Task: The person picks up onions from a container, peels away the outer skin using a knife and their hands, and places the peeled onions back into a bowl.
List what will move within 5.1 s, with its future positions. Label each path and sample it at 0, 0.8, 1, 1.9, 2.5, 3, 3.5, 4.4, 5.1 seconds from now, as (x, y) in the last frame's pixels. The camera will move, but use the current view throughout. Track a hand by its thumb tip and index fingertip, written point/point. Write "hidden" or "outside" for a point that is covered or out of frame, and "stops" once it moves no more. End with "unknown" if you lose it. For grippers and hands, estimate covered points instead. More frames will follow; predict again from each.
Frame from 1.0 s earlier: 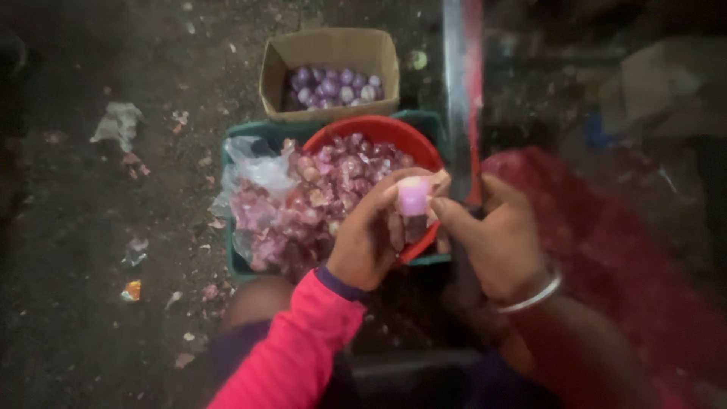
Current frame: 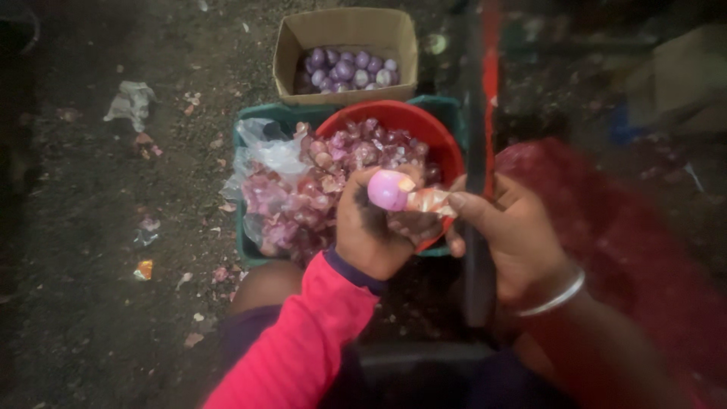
small purple onion: (390, 190) (423, 205) (417, 202) (395, 192) (406, 195) (412, 192) (413, 190) (415, 185) (417, 193)
long knife with red-marked blade and black handle: (483, 142) (473, 140) (471, 142) (456, 154) (448, 152) (464, 154) (484, 136) (515, 134) (505, 136)
left hand: (378, 169)/(401, 191) (406, 182)/(422, 176) (400, 178)/(416, 180) (366, 160)/(415, 183) (368, 160)/(415, 176) (379, 164)/(419, 178) (381, 167)/(418, 180) (402, 168)/(420, 196) (431, 204)/(430, 158)
right hand: (455, 198)/(453, 194) (441, 202)/(440, 194) (441, 202)/(437, 200) (431, 218)/(431, 204) (419, 221)/(423, 204) (433, 217)/(434, 216) (444, 207)/(446, 199) (469, 204)/(467, 189) (475, 187)/(472, 182)

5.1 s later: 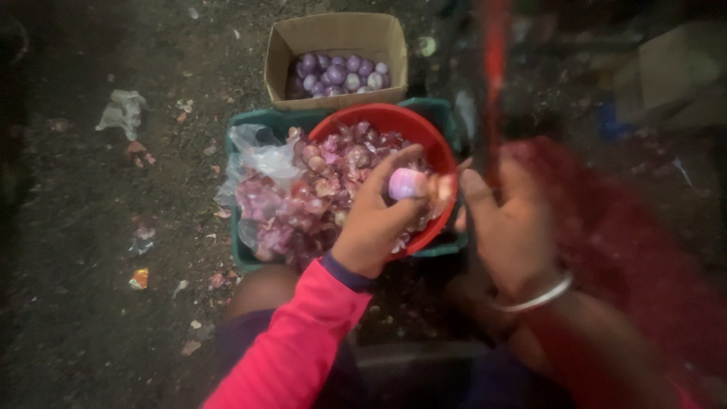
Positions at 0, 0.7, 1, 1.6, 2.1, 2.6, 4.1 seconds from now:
small purple onion: (407, 185) (418, 173) (411, 168) (411, 169) (415, 172) (425, 177) (383, 158)
long knife with red-marked blade and black handle: (491, 125) (448, 122) (389, 124) (390, 133) (410, 119) (493, 134) (473, 148)
left hand: (420, 196)/(418, 150) (423, 192)/(412, 137) (419, 190)/(382, 125) (419, 190)/(376, 124) (418, 191)/(378, 131) (415, 192)/(396, 129) (355, 154)/(396, 156)
right hand: (463, 177)/(460, 172) (441, 188)/(448, 170) (436, 195)/(443, 178) (437, 195)/(442, 176) (448, 183)/(450, 170) (450, 179)/(459, 155) (440, 197)/(455, 176)

